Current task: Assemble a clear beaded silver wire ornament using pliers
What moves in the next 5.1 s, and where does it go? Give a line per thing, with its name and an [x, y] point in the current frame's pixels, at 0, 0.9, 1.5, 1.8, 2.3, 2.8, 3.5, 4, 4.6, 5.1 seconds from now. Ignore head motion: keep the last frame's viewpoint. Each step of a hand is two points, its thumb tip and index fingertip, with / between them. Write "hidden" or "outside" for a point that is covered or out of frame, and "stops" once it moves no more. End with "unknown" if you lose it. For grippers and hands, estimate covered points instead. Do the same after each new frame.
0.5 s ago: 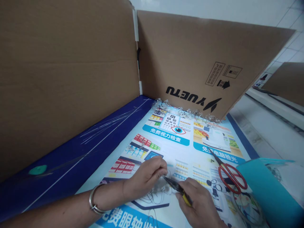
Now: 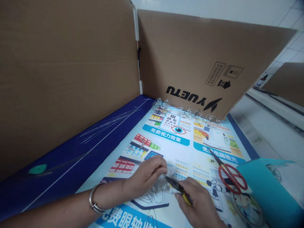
right hand: [180, 195]/[178, 191] [180, 194]/[179, 193] [181, 195]/[179, 194] [180, 195]/[176, 190] [180, 195]/[179, 193] [179, 195]/[179, 194] [180, 195]/[180, 196] [181, 194]/[181, 197] [181, 195]/[182, 198] [180, 192]/[181, 195]

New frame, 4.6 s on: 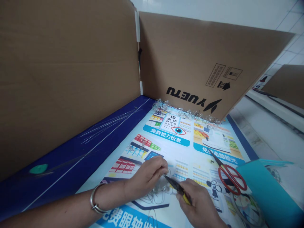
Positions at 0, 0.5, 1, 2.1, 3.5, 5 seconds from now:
yellow-handled needle-nose pliers: [181, 189] [180, 188] [182, 188] [182, 187] [177, 186] [164, 208]
clear beaded silver wire ornament: [161, 186] [161, 183] [160, 180] [158, 169] [158, 166] [157, 170]
left hand: [166, 168]/[165, 174] [166, 164]/[166, 171] [163, 156]/[160, 162] [158, 149]/[158, 154] [155, 146]/[155, 151] [160, 153]/[159, 155]
right hand: [182, 195]/[182, 198] [180, 193]/[181, 195] [181, 192]/[181, 192] [181, 190]/[179, 182] [180, 191]/[178, 189] [176, 211]/[172, 212]

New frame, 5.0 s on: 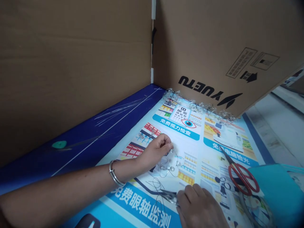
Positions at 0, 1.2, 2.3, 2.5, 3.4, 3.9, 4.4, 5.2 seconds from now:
yellow-handled needle-nose pliers: [173, 197] [168, 197] [193, 188] [198, 175] [196, 169] [192, 173] [194, 172] [194, 172]
clear beaded silver wire ornament: [169, 161] [168, 162] [170, 164] [172, 165] [174, 162] [173, 167] [175, 167] [179, 165]
left hand: [172, 144]/[171, 146] [171, 147]/[173, 147] [173, 149]/[175, 150] [176, 152]/[179, 155] [178, 149]/[175, 150] [180, 154]/[177, 154] [181, 155]/[177, 156] [179, 155]/[178, 161]
right hand: [185, 202]/[181, 202] [180, 201]/[175, 198] [198, 194]/[194, 189] [197, 181]/[195, 181] [197, 173]/[194, 167] [199, 177]/[193, 166] [199, 175]/[196, 166] [201, 176]/[196, 165]

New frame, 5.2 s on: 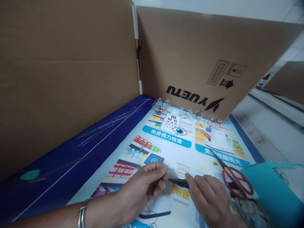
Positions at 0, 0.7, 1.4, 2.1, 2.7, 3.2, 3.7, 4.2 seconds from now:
yellow-handled needle-nose pliers: [185, 184] [184, 182] [184, 184] [184, 186] [184, 188] [183, 190] [182, 192] [181, 196]
left hand: [167, 168]/[166, 175] [166, 169]/[167, 178] [164, 164]/[166, 182] [165, 168]/[166, 181] [166, 170]/[166, 183] [167, 173]/[165, 185] [167, 172]/[164, 187] [169, 177]/[164, 189]
right hand: [193, 187]/[186, 176] [190, 185]/[185, 174] [191, 186]/[184, 176] [193, 191]/[185, 180] [194, 193]/[186, 182] [193, 193]/[184, 183] [187, 194]/[181, 186] [188, 202]/[180, 196]

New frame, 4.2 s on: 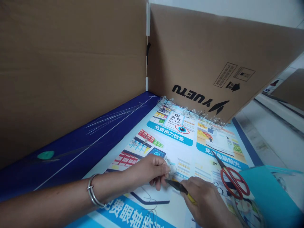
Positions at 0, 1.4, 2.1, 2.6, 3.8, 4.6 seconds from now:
yellow-handled needle-nose pliers: [181, 187] [185, 184] [181, 184] [180, 185] [179, 187] [178, 199]
left hand: [172, 168]/[167, 178] [170, 160]/[165, 168] [170, 163]/[165, 172] [170, 164]/[165, 174] [171, 165]/[165, 172] [171, 178]/[166, 184]
right hand: [187, 194]/[180, 188] [183, 188]/[183, 193] [190, 187]/[182, 177] [190, 188]/[181, 177] [187, 189]/[181, 178] [180, 205]/[179, 206]

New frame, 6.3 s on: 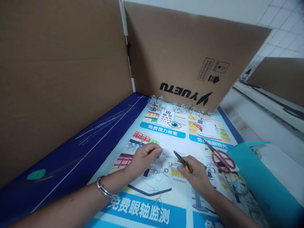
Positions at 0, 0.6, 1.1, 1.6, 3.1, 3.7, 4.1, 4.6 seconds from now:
clear beaded silver wire ornament: [160, 162] [162, 165] [164, 166] [165, 166] [164, 165] [164, 163] [160, 162] [159, 162]
left hand: [161, 149]/[161, 155] [162, 151]/[161, 158] [162, 155]/[165, 156] [163, 158]/[168, 157] [164, 158]/[167, 153] [162, 155]/[165, 152] [156, 146]/[158, 147] [156, 145]/[158, 146]
right hand: [180, 166]/[179, 164] [179, 164]/[179, 162] [180, 167]/[179, 159] [179, 171]/[178, 163] [177, 172]/[176, 166] [178, 168]/[177, 164] [179, 165]/[179, 163] [182, 166]/[181, 164]

